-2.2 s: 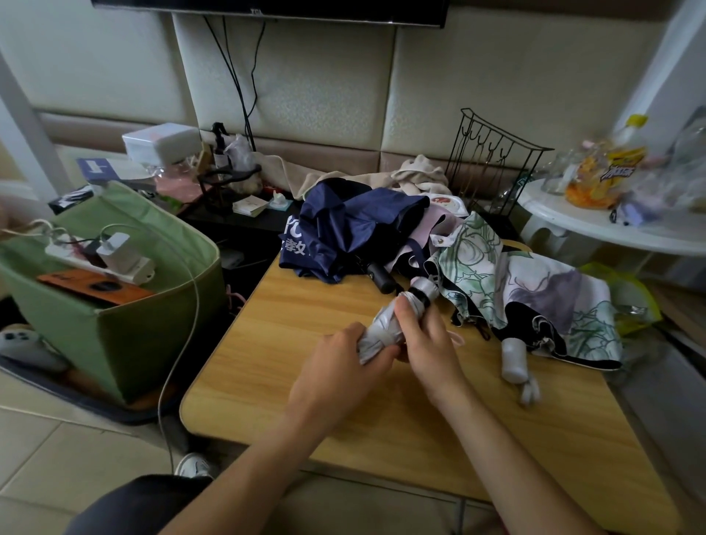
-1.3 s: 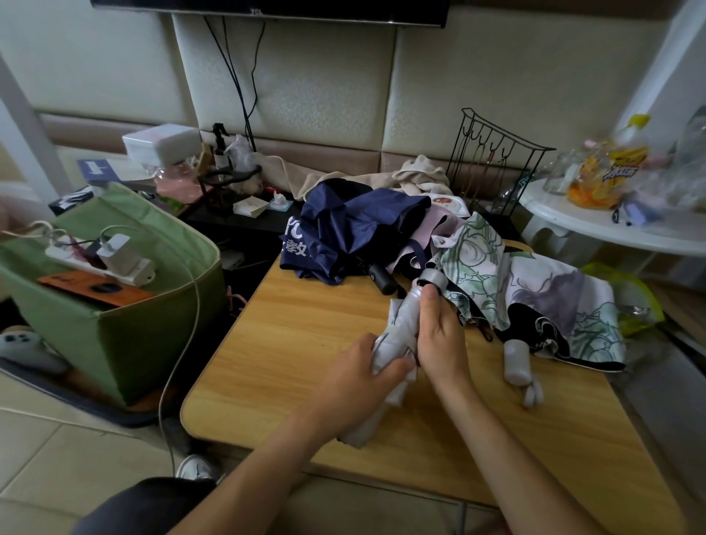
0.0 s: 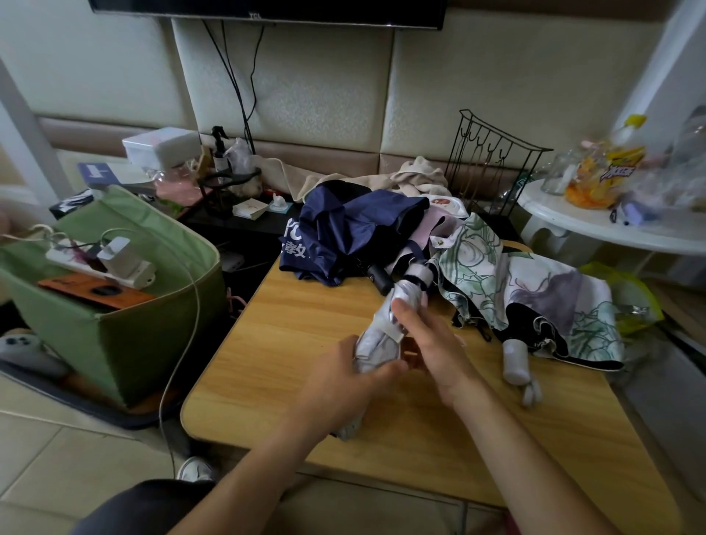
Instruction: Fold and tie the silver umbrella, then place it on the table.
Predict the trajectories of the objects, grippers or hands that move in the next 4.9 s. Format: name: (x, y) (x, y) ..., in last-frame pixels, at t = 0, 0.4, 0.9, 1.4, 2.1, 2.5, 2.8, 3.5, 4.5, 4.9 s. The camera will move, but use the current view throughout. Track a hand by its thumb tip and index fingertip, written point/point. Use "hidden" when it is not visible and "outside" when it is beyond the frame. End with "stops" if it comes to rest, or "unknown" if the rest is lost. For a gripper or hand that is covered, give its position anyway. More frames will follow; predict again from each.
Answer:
silver folding umbrella: (378, 344) (380, 345) (379, 346) (387, 352) (388, 345) (398, 345) (388, 348) (372, 342) (394, 352) (390, 350)
left hand: (405, 355)/(384, 356) (399, 347)/(383, 363) (400, 360)/(396, 364) (416, 363)/(394, 362) (386, 378)/(382, 338) (420, 352)/(393, 341) (386, 335)/(380, 349) (368, 332)/(371, 352) (385, 344)/(382, 309) (401, 361)/(387, 315)
right hand: (394, 298)/(384, 303) (405, 306)/(394, 324) (403, 301)/(394, 326) (408, 302)/(395, 327) (403, 293)/(409, 300) (409, 313)/(416, 301) (405, 310)/(409, 287) (405, 305)/(402, 319) (421, 309)/(415, 325) (407, 291)/(401, 313)

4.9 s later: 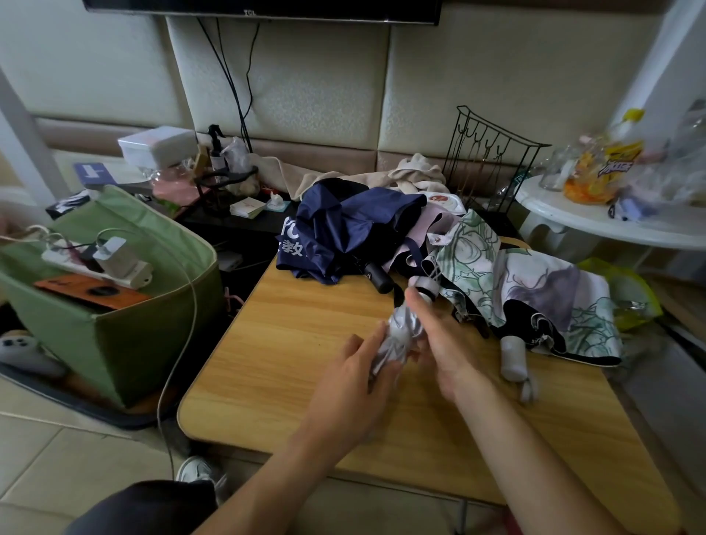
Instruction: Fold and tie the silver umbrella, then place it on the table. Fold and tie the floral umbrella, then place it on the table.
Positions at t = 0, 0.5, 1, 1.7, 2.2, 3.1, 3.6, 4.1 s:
silver folding umbrella: (387, 347) (394, 350) (381, 342) (383, 342) (413, 348) (595, 439) (609, 408) (613, 406)
left hand: (398, 359)/(384, 312) (381, 336)/(388, 353) (390, 332)/(395, 347) (396, 355)/(379, 312) (410, 363)/(410, 320) (527, 431)/(535, 393) (513, 338)/(502, 346) (498, 323)/(477, 328)
right hand: (404, 288)/(398, 311) (410, 293)/(397, 299) (393, 306)/(377, 309) (388, 314)/(380, 310) (404, 314)/(400, 310) (540, 438)/(521, 377) (590, 412)/(574, 359) (589, 407)/(574, 364)

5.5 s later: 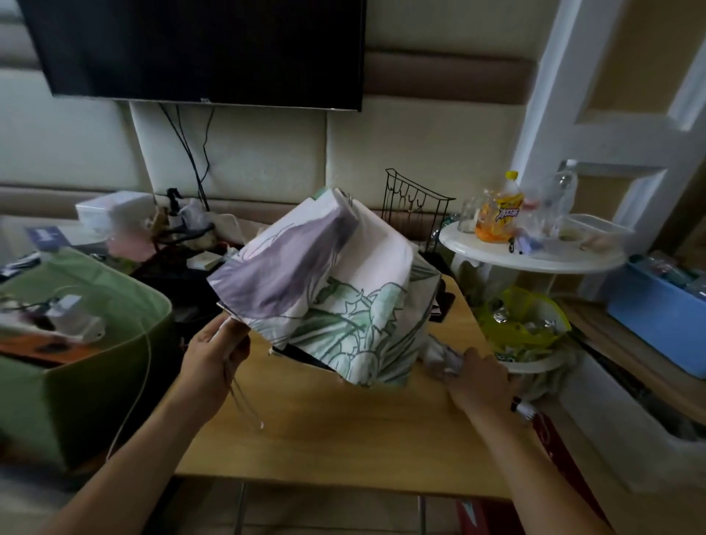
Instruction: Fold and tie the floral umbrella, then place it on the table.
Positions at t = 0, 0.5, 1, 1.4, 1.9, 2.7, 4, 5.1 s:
silver folding umbrella: (474, 379) (461, 367) stops
floral folding umbrella: (329, 289) (363, 373) (346, 325) (354, 290) (325, 327) (328, 313) (319, 284) (310, 279)
left hand: (246, 324)/(244, 341) (284, 369)/(278, 353) (255, 318)/(215, 284) (288, 350)/(289, 345) (300, 367)/(292, 356) (225, 299)/(286, 298) (279, 303)/(319, 323) (297, 297)/(332, 297)
right hand: (446, 369)/(467, 362) (422, 298)/(387, 308) (384, 305)/(390, 283) (395, 282)/(405, 275) (360, 307)/(381, 304) (329, 345)/(346, 296) (331, 325)/(347, 287) (333, 311)/(322, 291)

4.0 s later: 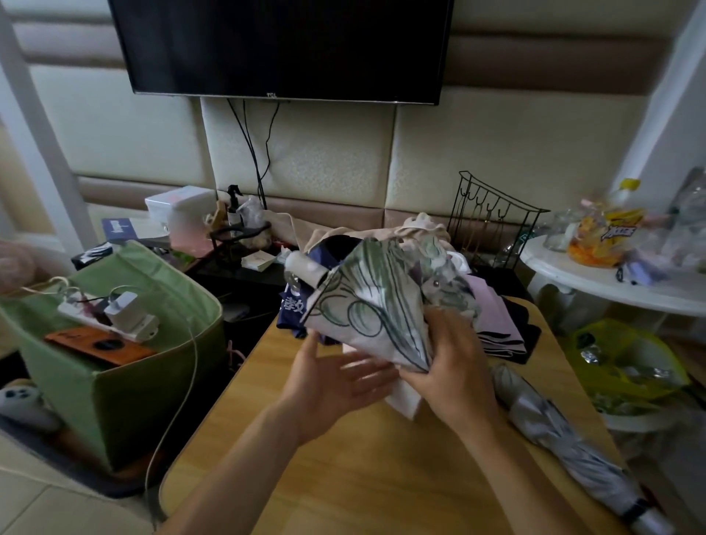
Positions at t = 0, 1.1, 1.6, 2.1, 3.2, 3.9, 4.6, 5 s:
floral folding umbrella: (381, 309) (372, 304) (383, 375) (384, 354) (379, 361) (376, 377) stops
left hand: (334, 329)/(378, 357) (356, 326)/(397, 328) (337, 337)/(351, 347) (379, 360)/(347, 324) (317, 352)/(335, 371) (348, 437)/(356, 429) (377, 407)/(382, 402) (305, 342)/(347, 392)
right hand: (394, 363)/(417, 319) (403, 356)/(389, 328) (425, 442)/(401, 387) (400, 397)/(401, 357) (416, 379)/(428, 347) (378, 423)/(381, 408) (416, 352)/(413, 356) (405, 424)/(399, 441)

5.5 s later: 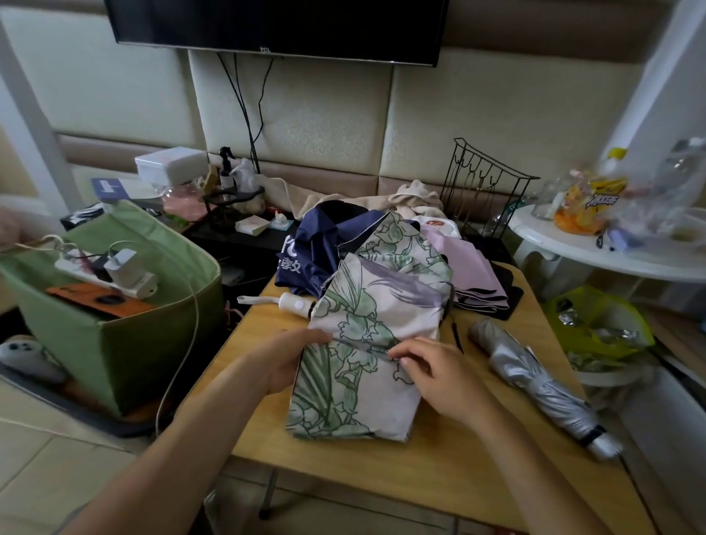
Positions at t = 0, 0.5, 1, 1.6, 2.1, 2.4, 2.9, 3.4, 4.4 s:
left hand: (332, 343)/(332, 348) (330, 337)/(316, 319) (360, 343)/(350, 345) (355, 343)/(349, 348) (332, 324)/(334, 327) (315, 324)/(319, 322) (369, 366)/(374, 338) (368, 357)/(372, 347) (380, 352)/(385, 343)
right hand: (401, 356)/(386, 352) (378, 377)/(379, 347) (371, 424)/(371, 392) (389, 349)/(392, 345) (400, 332)/(401, 333) (406, 330)/(408, 335) (373, 354)/(373, 342) (389, 358)/(398, 357) (387, 360)/(382, 358)

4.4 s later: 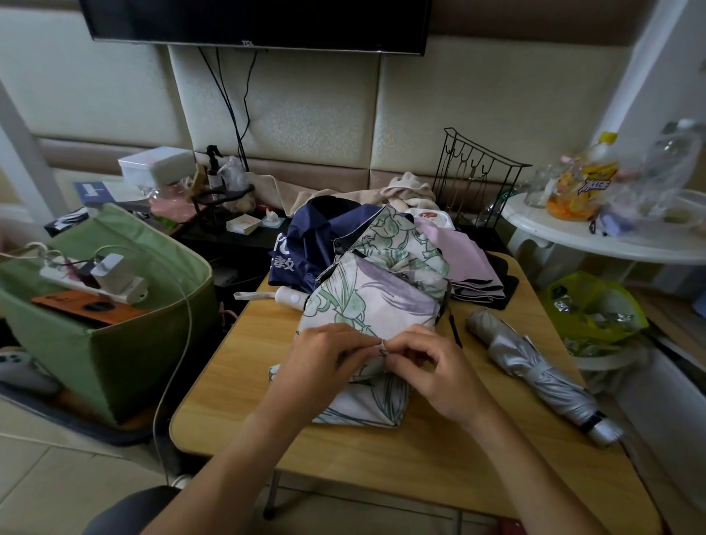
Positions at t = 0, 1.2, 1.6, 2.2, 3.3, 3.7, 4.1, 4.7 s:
left hand: (378, 349)/(382, 339) (408, 411)/(403, 409) (417, 410)/(404, 403) (341, 348)/(339, 350) (334, 358)/(328, 366) (306, 296)/(326, 320) (318, 326)/(324, 321) (317, 314)/(302, 306)
right hand: (386, 356)/(380, 355) (436, 379)/(418, 348) (434, 362)/(422, 340) (408, 358)/(432, 326) (385, 357)/(393, 355) (371, 410)/(377, 402) (373, 406)/(372, 396) (382, 383)/(387, 381)

